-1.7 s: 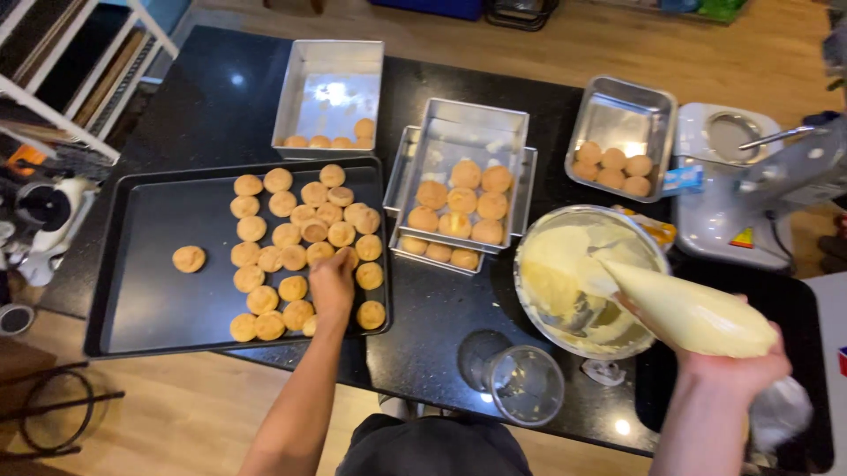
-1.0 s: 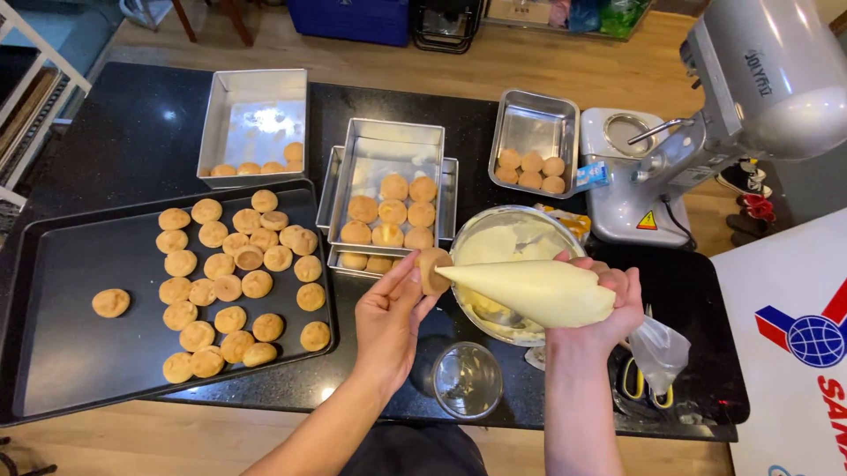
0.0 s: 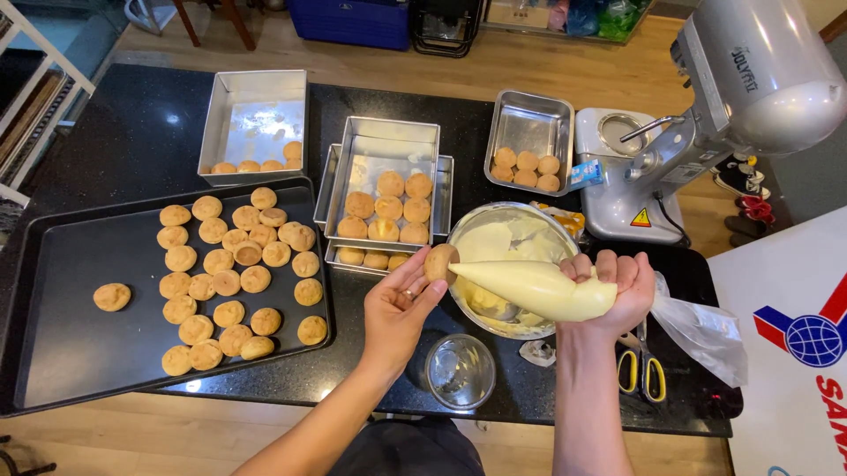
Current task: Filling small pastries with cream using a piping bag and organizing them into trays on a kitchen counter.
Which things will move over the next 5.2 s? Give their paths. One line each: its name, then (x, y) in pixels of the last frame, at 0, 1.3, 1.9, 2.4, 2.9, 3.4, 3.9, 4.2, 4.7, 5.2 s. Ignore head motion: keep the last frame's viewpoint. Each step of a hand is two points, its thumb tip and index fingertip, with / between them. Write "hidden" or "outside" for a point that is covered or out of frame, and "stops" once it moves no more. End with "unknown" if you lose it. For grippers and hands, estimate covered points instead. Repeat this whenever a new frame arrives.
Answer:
cream-filled piping bag: (545, 290) (548, 289) (556, 300) (567, 306) (591, 323) (589, 319) (592, 316) (591, 302) (572, 278) (520, 279)
small round pastry: (441, 264) (454, 262) (469, 267) (478, 271) (472, 304) (379, 175) (361, 180) stops
small round pastry: (308, 291) (308, 291) (308, 291) (308, 291) (308, 291) (308, 291) (308, 291) (308, 291) (311, 288) (406, 261)
left hand: (443, 286)/(423, 247) (460, 282)/(441, 244) (475, 277)/(463, 252) (488, 287)/(476, 255) (464, 317)/(486, 300) (385, 199)/(389, 168) (338, 172)/(353, 158) (306, 275)/(298, 269) (313, 287)/(308, 286) (396, 267)/(392, 244)
right hand: (642, 256)/(620, 294) (642, 262)/(623, 296) (638, 285)/(621, 310) (648, 295)/(632, 321) (673, 324)/(655, 347) (665, 317)/(647, 342) (657, 316)/(654, 338) (645, 301)/(642, 311) (624, 274)/(614, 279) (595, 251)/(579, 272)

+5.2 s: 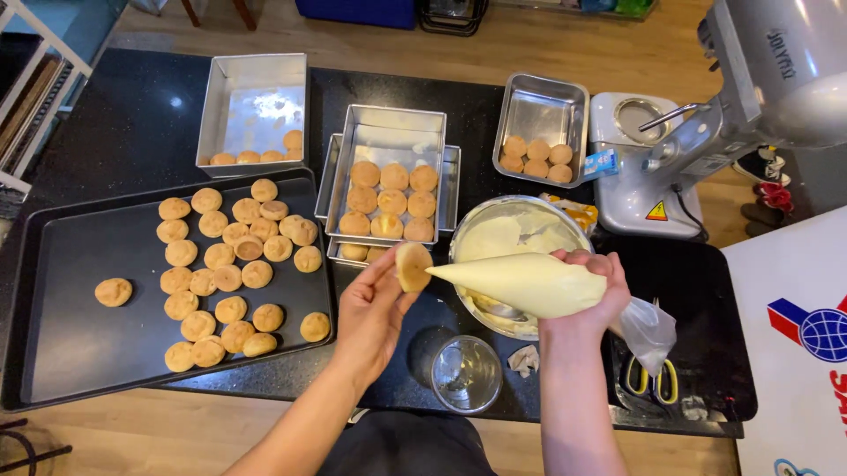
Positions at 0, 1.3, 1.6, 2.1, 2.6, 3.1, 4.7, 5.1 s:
cream-filled piping bag: (532, 283) (533, 287) (535, 290) (546, 295) (571, 310) (594, 324) (558, 223) (564, 274)
small round pastry: (413, 266) (434, 272) (436, 270) (450, 279) (465, 282) (452, 219) (425, 160) (425, 160)
left hand: (402, 273)/(398, 247) (437, 289)/(425, 252) (437, 288)/(425, 249) (455, 293)/(443, 259) (473, 294)/(463, 265) (462, 238)/(455, 206) (599, 206)/(616, 233) (575, 250)/(570, 199)
right hand: (614, 256)/(597, 278) (620, 239)/(603, 282) (622, 242)/(604, 283) (622, 268)/(612, 294) (657, 299)/(643, 324) (681, 319)/(664, 344) (543, 200)/(566, 201) (586, 254)/(566, 243)

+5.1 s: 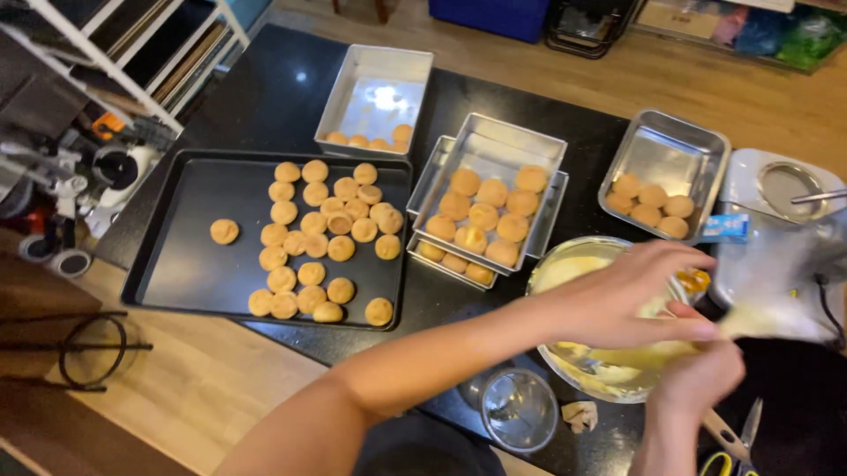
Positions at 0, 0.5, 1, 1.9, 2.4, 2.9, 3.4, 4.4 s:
cream-filled piping bag: (668, 344) (669, 383) (652, 404) (643, 448) (642, 435) (603, 361) (614, 343) (636, 348)
small round pastry: (316, 245) (316, 245) (324, 249) (338, 258) (453, 302) (501, 300) (518, 289) (550, 292)
left hand: (702, 325)/(702, 265) (345, 292)/(329, 276) (323, 256)/(321, 241) (341, 258)/(335, 256) (445, 308)/(449, 279) (489, 316)/(500, 275) (513, 305)/(518, 267) (547, 308)/(549, 270)
right hand: (699, 329)/(675, 308) (746, 395)/(727, 397) (730, 427)/(712, 412) outside outside (747, 393)/(662, 395) (748, 348)/(687, 376) (757, 349)/(711, 383)

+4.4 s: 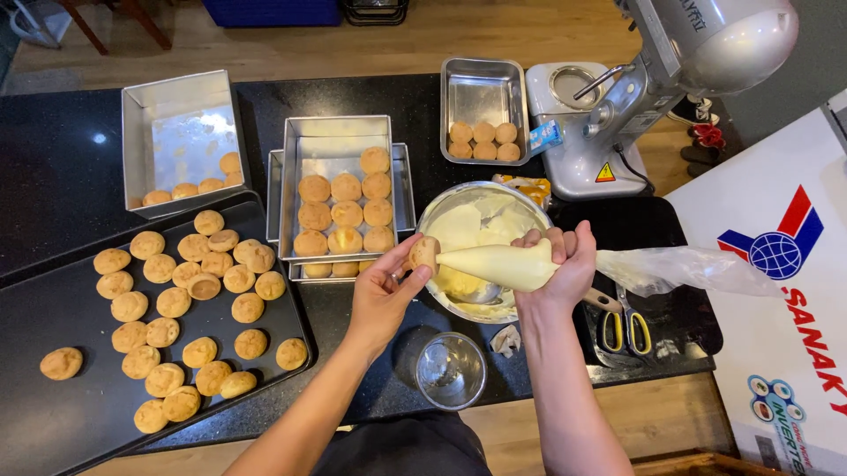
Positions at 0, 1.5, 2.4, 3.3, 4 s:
cream-filled piping bag: (510, 266) (563, 289) (563, 267) (489, 273) (514, 282)
small round pastry: (423, 255) (352, 158) (344, 164) stops
small round pastry: (250, 344) (250, 344) (250, 344) (376, 277) (417, 278)
left hand: (427, 270)/(416, 235) (369, 169)/(354, 148) (234, 317)/(227, 331) (367, 283)/(359, 257) (423, 302)/(401, 258)
right hand: (586, 223)/(568, 265) (640, 273)/(620, 304) (627, 256)/(617, 283) (576, 226)/(541, 269) (604, 223)/(577, 276)

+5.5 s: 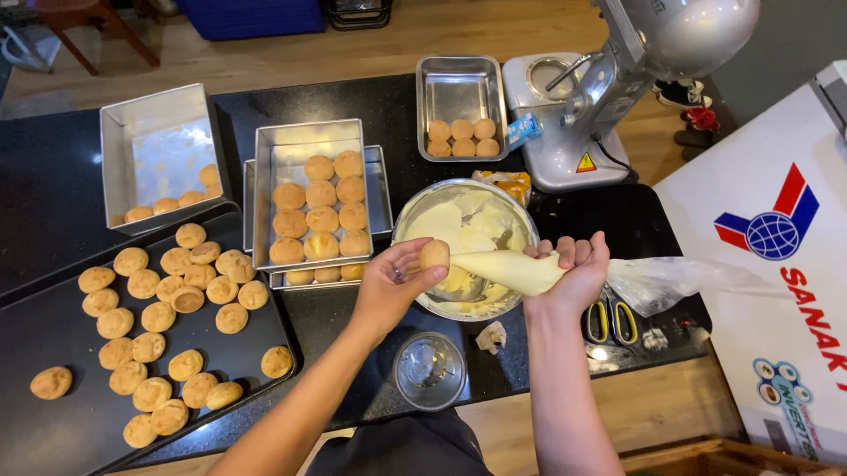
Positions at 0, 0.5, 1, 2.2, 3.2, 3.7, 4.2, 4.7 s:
cream-filled piping bag: (517, 271) (555, 286) (583, 293) (541, 260) (492, 265) (471, 272) (478, 273) (479, 268)
small round pastry: (434, 255) (457, 271) (474, 300) (282, 169) stops
small round pastry: (185, 365) (185, 365) (185, 365) (185, 365) (252, 298) (370, 268) (383, 268) (387, 264)
left hand: (446, 275)/(429, 238) (462, 292)/(454, 256) (470, 317)/(480, 287) (172, 291)/(177, 281) (248, 304)/(244, 299) (356, 275)/(360, 247) (390, 289)/(374, 247) (394, 285)/(378, 246)
right hand: (600, 231)/(580, 271) (642, 262)/(616, 295) (674, 274)/(646, 297) (608, 236)/(590, 264) (554, 222)/(540, 261) (565, 222)/(538, 271) (570, 211)/(547, 264) (566, 208)/(546, 258)

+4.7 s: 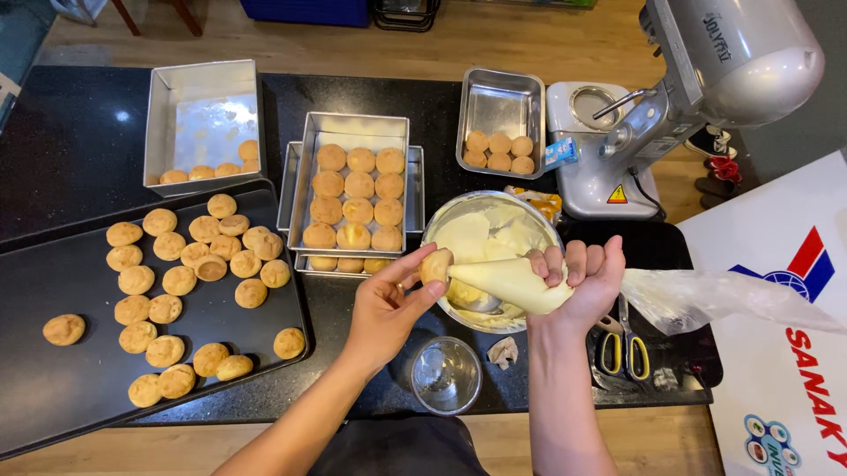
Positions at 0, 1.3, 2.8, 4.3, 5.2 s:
cream-filled piping bag: (521, 283) (523, 292) (530, 308) (594, 320) (575, 305)
small round pastry: (435, 266) (442, 275) (453, 281) (505, 330) (342, 132)
left hand: (440, 287)/(427, 246) (449, 294)/(437, 253) (461, 299)/(453, 264) (500, 344)/(514, 319) (354, 140)/(342, 120)
right hand: (619, 238)/(591, 284) (613, 248)/(590, 293) (619, 279)/(595, 312) (689, 318)/(660, 342) (660, 298)/(634, 326)

